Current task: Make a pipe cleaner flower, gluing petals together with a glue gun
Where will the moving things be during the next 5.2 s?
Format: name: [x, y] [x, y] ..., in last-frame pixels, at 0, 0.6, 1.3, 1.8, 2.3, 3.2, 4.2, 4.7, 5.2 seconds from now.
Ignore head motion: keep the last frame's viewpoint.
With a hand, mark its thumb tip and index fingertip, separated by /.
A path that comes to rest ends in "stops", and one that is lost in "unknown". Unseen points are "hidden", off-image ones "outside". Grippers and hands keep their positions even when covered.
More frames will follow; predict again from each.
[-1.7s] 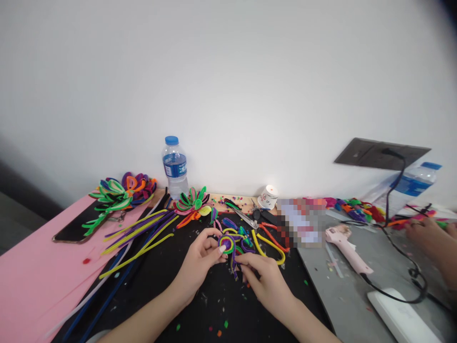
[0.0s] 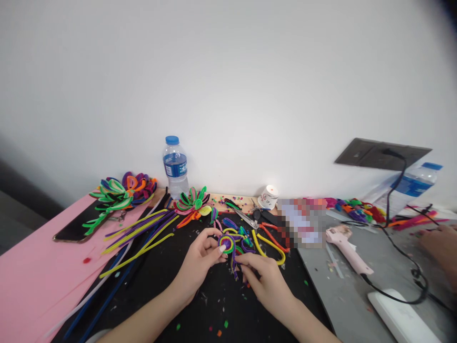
purple, yellow and green pipe cleaner coil: [226, 245] [227, 245] [227, 244] [226, 244] [227, 244] [226, 244] [230, 248] [232, 253] [231, 258]
left hand: [222, 242]/[218, 233] [222, 243]/[218, 233] [222, 243]/[218, 233] [221, 242]/[217, 233] [221, 242]/[217, 231] [221, 243]/[220, 231] [225, 247]/[225, 235] [228, 249]/[228, 241] [229, 253]/[228, 247]
right hand: [240, 262]/[230, 263] [238, 262]/[229, 262] [238, 264]/[229, 263] [239, 265]/[230, 264] [239, 264]/[230, 262] [239, 264]/[230, 262] [245, 252]/[246, 244] [247, 248]/[248, 246] [249, 245]/[250, 249]

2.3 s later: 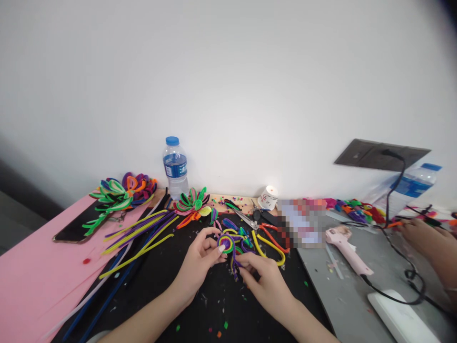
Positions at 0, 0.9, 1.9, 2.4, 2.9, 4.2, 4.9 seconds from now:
purple, yellow and green pipe cleaner coil: [226, 245] [226, 245] [230, 249] [232, 253] [231, 259] [230, 255] [222, 244]
left hand: [221, 243]/[217, 232] [221, 243]/[219, 232] [225, 248]/[225, 236] [228, 250]/[228, 242] [228, 253]/[228, 248] [227, 250]/[226, 244] [218, 239]/[218, 231]
right hand: [239, 265]/[230, 263] [239, 265]/[230, 263] [245, 253]/[245, 245] [247, 248]/[247, 247] [249, 246]/[250, 250] [262, 232]/[258, 233] [334, 244]/[345, 239]

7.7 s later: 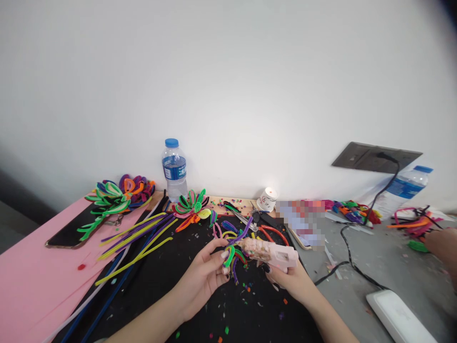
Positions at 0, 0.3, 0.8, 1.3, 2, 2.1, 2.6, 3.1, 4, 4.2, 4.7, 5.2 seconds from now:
right hand: [261, 261]/[256, 250] [261, 261]/[256, 250] [262, 261]/[256, 251] [263, 259]/[257, 254] [262, 258]/[256, 242] [264, 258]/[256, 244] [265, 257]/[259, 251] [264, 257]/[256, 242] [261, 260]/[254, 250] [260, 260]/[251, 245] stops

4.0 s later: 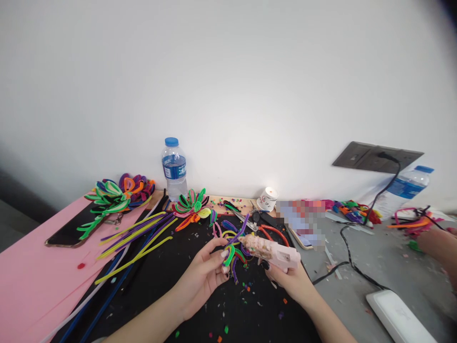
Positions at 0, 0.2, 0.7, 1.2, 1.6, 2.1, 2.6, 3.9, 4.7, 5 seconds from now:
right hand: [261, 260]/[254, 249] [260, 260]/[251, 244] [260, 262]/[251, 242] [259, 263]/[249, 243] [258, 266]/[249, 247] [258, 265]/[245, 246] [259, 265]/[249, 248] [262, 257]/[253, 242] [261, 270]/[249, 258] [259, 271]/[248, 254]

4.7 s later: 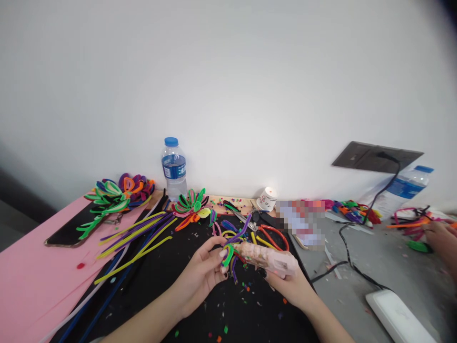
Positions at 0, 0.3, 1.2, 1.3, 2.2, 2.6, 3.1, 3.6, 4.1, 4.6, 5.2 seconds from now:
purple, yellow and green pipe cleaner coil: [228, 254] [228, 257] [229, 260] [229, 260] [230, 264] [230, 264] [230, 264] [230, 263] [229, 262] stops
left hand: [222, 249]/[222, 240] [223, 251]/[223, 242] [224, 254]/[224, 244] [223, 253]/[224, 242] [224, 258]/[225, 250] [225, 259]/[226, 249] [226, 258]/[226, 248] [225, 258]/[225, 248] [224, 257]/[225, 245] [224, 256]/[224, 245] [222, 253]/[222, 242]
right hand: [260, 270]/[249, 258] [259, 271]/[247, 254] [262, 277]/[250, 263] [264, 277]/[251, 264] [268, 269]/[261, 275] [267, 268]/[259, 274] [265, 266]/[258, 273] [266, 267]/[259, 275] stops

